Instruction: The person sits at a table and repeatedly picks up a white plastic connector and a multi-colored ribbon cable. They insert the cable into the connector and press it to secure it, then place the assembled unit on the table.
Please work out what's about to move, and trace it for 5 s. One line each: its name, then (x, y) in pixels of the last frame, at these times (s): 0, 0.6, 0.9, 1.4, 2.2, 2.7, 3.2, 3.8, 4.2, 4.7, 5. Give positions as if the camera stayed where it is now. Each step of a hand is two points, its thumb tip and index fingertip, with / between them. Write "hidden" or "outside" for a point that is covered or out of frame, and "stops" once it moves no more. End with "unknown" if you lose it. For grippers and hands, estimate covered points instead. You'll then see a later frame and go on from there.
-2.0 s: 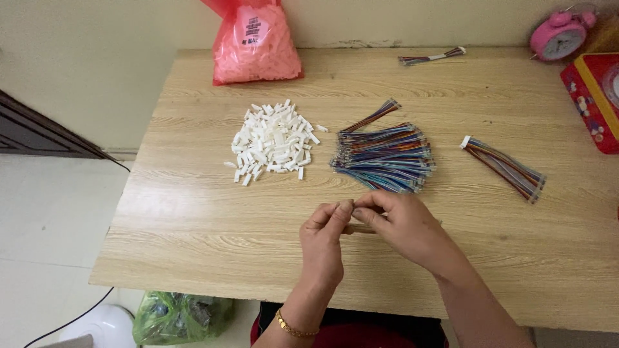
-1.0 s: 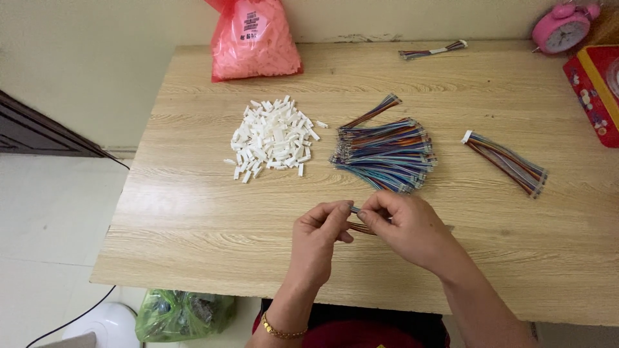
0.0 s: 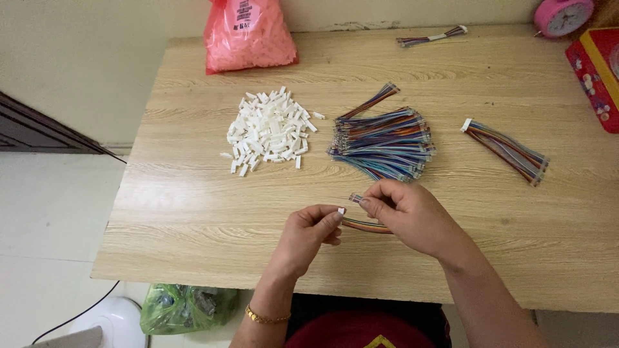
multi-colored ribbon cable: (379, 227) (369, 223) (370, 222) (375, 218) (374, 214) (375, 215) (378, 214) (375, 227) (374, 236) stops
left hand: (339, 213)/(344, 216) (334, 209)/(343, 212) (334, 209)/(342, 210) (334, 208)/(341, 211) (334, 205)/(340, 212) (334, 206)/(342, 211) (336, 207)/(346, 208) (341, 210)/(354, 202) (346, 211)/(354, 215) (341, 209)/(353, 209) (341, 207)/(349, 209)
right hand: (363, 203)/(366, 210) (357, 216)/(367, 219) (357, 216)/(366, 217) (359, 212)/(366, 213) (358, 211)/(366, 212) (357, 212)/(365, 212) (359, 210)/(367, 212) (364, 214)/(369, 217) (364, 217)/(368, 219) (361, 215)/(364, 217) (359, 214)/(363, 217)

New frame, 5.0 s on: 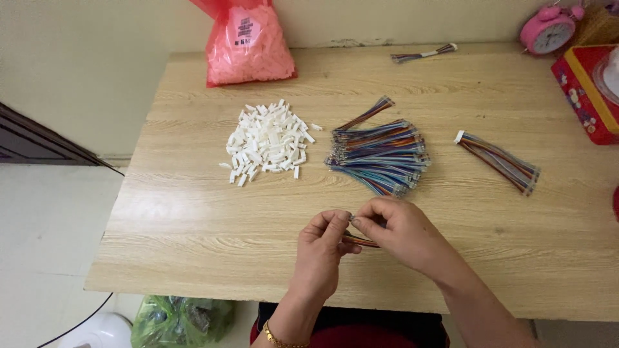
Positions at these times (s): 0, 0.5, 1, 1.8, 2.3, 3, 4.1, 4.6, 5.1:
multi-colored ribbon cable: (372, 242) (374, 238) (370, 237) (376, 238) (371, 242) (376, 243) (375, 240) (365, 233) (373, 227)

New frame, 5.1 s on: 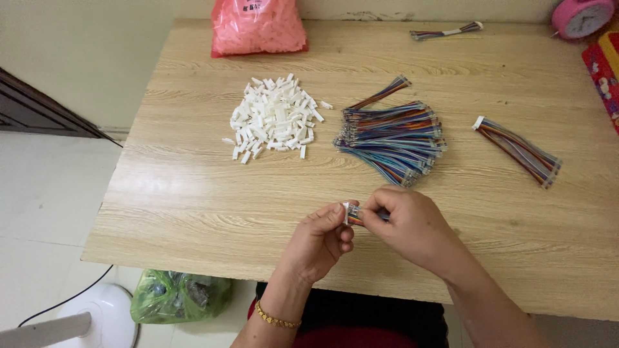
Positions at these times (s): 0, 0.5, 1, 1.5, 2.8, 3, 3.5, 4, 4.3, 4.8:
left hand: (338, 207)/(354, 206) (341, 206)/(350, 217) (341, 207)/(350, 212) (341, 205)/(350, 210) (348, 209)/(358, 207) (348, 211)/(357, 210) (352, 213)/(361, 211) (349, 210)/(359, 212) (353, 214)/(361, 215) (348, 209)/(358, 211)

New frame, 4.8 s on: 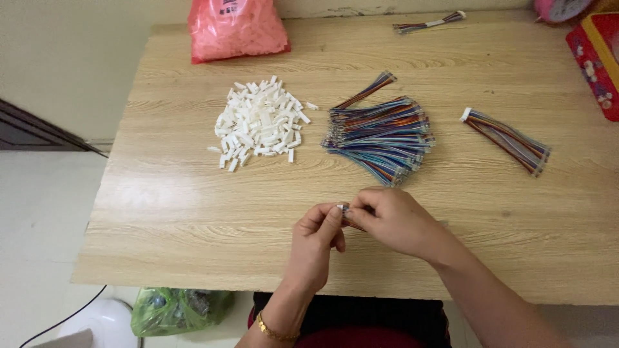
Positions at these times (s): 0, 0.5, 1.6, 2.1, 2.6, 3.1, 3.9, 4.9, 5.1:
multi-colored ribbon cable: (369, 217) (514, 135) hidden hidden (499, 138) stops
white plastic connector: (340, 208) (466, 117) hidden hidden (454, 127) stops
multi-colored ribbon cable: (365, 92) (365, 92) (376, 91) (391, 70) (335, 141) (330, 152) (335, 123) (367, 137) (378, 139)
left hand: (337, 210)/(348, 210) (325, 206)/(327, 192) (342, 221)/(341, 210) (340, 219)/(342, 210) (361, 163)/(370, 163) (351, 159)/(360, 172) (269, 114)/(282, 114) (333, 137)/(342, 136) (339, 137)/(347, 136)
right hand: (346, 215)/(355, 220) (467, 133)/(472, 138) (396, 100)/(396, 87) (406, 82)/(416, 77) (374, 157)/(371, 154) (381, 169)/(375, 179) (379, 137)/(375, 151) (345, 146)/(341, 146) (351, 148)/(351, 151)

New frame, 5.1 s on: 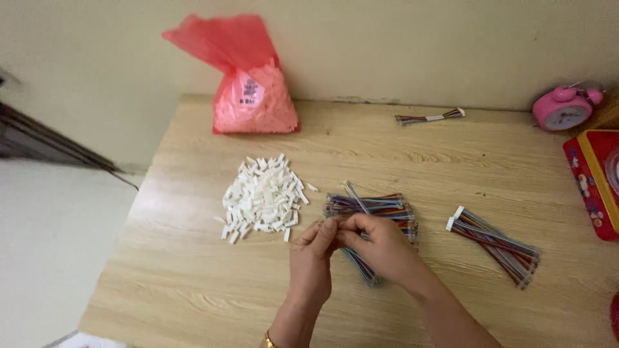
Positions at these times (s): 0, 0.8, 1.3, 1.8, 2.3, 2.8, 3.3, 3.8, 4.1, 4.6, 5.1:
multi-colored ribbon cable: (366, 232) (357, 272) (359, 252) (381, 225) (371, 233) (354, 254) (355, 256) (362, 258) (364, 262) stops
white plastic connector: (312, 188) (312, 188) (312, 188) (316, 195) (319, 203) (318, 259) (317, 268) (317, 252) stops
left hand: (330, 221)/(340, 219) (320, 262)/(325, 265) (322, 239)/(328, 245) (313, 187)/(316, 182) (316, 204)/(321, 200) (315, 248)/(327, 248) (320, 250)/(325, 250) (312, 255)/(318, 240) (311, 252)/(318, 236) (312, 255)/(320, 237) (313, 258)/(320, 241)
right hand: (340, 235)/(341, 233) (337, 272)/(337, 271) (338, 250)/(340, 250) (362, 222)/(362, 228) (352, 231)/(353, 236) (332, 252)/(335, 254) (331, 252)/(329, 257) (337, 256)/(342, 263) (336, 262)/(341, 270) (332, 266)/(341, 274) (333, 269)/(341, 272)

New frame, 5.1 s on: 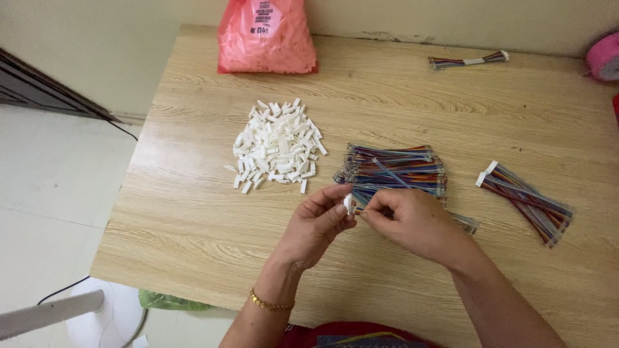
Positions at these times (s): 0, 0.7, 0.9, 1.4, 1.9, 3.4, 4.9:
multi-colored ribbon cable: (399, 213) (400, 214) (400, 214) (401, 212) (402, 212) (407, 215) (377, 195)
left hand: (342, 207)/(349, 190) (343, 208)/(349, 193) (345, 207)/(350, 192) (346, 208)/(351, 192) (346, 209)/(351, 192) (352, 214)/(355, 200) (320, 200)/(318, 191)
right hand: (366, 217)/(373, 220) (366, 217)/(373, 216) (365, 217)/(375, 220) (366, 214)/(373, 220) (367, 214)/(372, 221) (362, 216)/(369, 220) (389, 192)/(389, 198)

